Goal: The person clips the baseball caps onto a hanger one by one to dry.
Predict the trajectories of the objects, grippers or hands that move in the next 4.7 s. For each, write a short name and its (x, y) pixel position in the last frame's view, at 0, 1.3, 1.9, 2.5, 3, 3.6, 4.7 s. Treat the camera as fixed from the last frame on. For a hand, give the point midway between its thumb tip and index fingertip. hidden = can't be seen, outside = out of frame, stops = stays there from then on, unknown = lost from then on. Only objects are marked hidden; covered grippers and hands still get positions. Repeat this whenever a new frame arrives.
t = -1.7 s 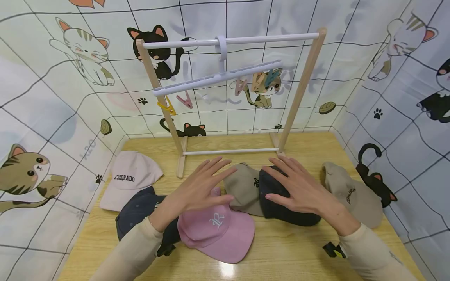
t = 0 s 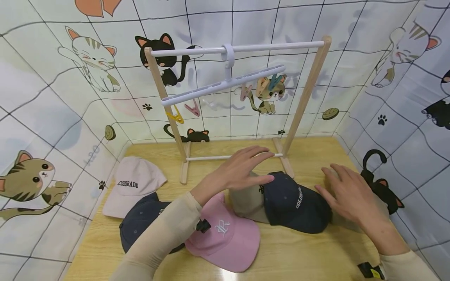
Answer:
beige lettered baseball cap: (366, 209) (366, 209) (353, 205) (353, 203) (349, 199) (338, 186) (325, 175)
left hand: (276, 166) (278, 117) (275, 104) (272, 97) (276, 91) (284, 91) (302, 98)
right hand: (323, 179) (334, 180) (343, 180) (349, 178) (353, 175) (353, 173) (334, 160)

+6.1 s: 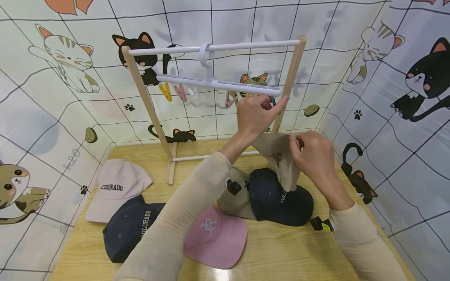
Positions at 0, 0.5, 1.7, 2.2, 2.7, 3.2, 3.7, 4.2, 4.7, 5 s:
beige lettered baseball cap: (280, 156) (278, 153) (272, 152) (271, 152) (271, 152) (270, 153) (272, 153) (269, 152) (267, 149) (268, 146)
left hand: (281, 106) (280, 108) (282, 107) (279, 108) (280, 108) (280, 109) (280, 110) (282, 111) (275, 110) (268, 112)
right hand: (296, 140) (293, 134) (285, 125) (285, 124) (286, 123) (287, 123) (287, 121) (285, 122) (283, 123) (282, 121)

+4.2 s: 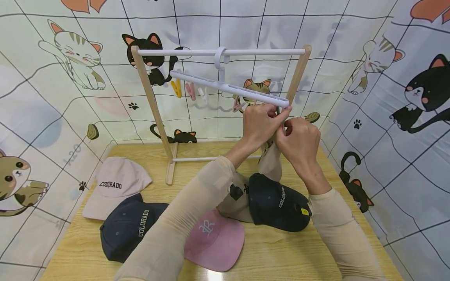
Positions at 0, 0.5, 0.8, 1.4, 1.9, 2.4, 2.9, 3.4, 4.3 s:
beige lettered baseball cap: (270, 156) (269, 153) (270, 150) (264, 142) (263, 140) (260, 136) (257, 135) (254, 135) (251, 138)
left hand: (285, 116) (278, 116) (270, 117) (250, 124) (244, 142) (241, 159) (240, 174) (244, 187) (258, 197)
right hand: (287, 128) (285, 129) (283, 126) (280, 126) (278, 124) (275, 122) (270, 120) (268, 121) (269, 134)

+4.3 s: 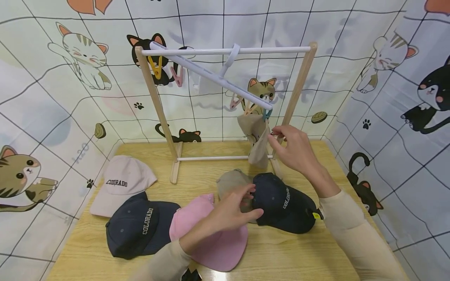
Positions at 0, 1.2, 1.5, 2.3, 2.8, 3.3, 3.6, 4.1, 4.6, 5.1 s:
navy Colorado baseball cap: (283, 204) (283, 204) (285, 204) (288, 209) (288, 210) (286, 212) (284, 212) (269, 203) (261, 189) (244, 174)
left hand: (261, 197) (263, 192) (263, 189) (272, 197) (272, 197) (275, 198) (279, 196) (278, 188) (265, 171) (243, 152)
right hand: (273, 134) (261, 147) (259, 145) (259, 127) (256, 121) (255, 115) (254, 114) stops

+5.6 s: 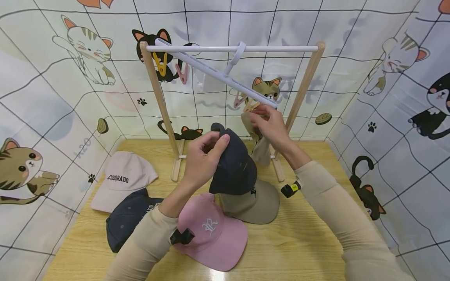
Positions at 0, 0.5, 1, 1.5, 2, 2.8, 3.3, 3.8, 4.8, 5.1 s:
navy Colorado baseball cap: (233, 162) (222, 159) (217, 159) (217, 159) (214, 152) (210, 145) (217, 147) (227, 148) (240, 152) (241, 152)
left hand: (230, 140) (216, 136) (211, 135) (211, 136) (208, 127) (212, 123) (221, 123) (236, 122) (254, 127) (257, 127)
right hand: (255, 110) (253, 105) (253, 101) (254, 99) (256, 100) (255, 105) (256, 107) (258, 109) (263, 111) (264, 112)

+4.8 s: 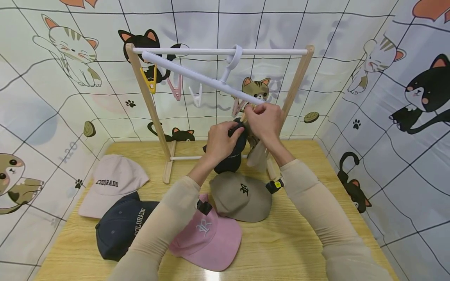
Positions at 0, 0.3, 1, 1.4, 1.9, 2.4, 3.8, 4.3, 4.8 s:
navy Colorado baseball cap: (231, 151) (232, 151) (232, 151) (232, 150) (230, 150) (228, 147) (229, 140) stops
left hand: (245, 126) (247, 126) (248, 128) (248, 126) (248, 124) (248, 122) (240, 126) (233, 128) (224, 140)
right hand: (253, 110) (254, 111) (253, 112) (252, 112) (251, 113) (250, 113) (248, 114) (248, 117) (244, 123)

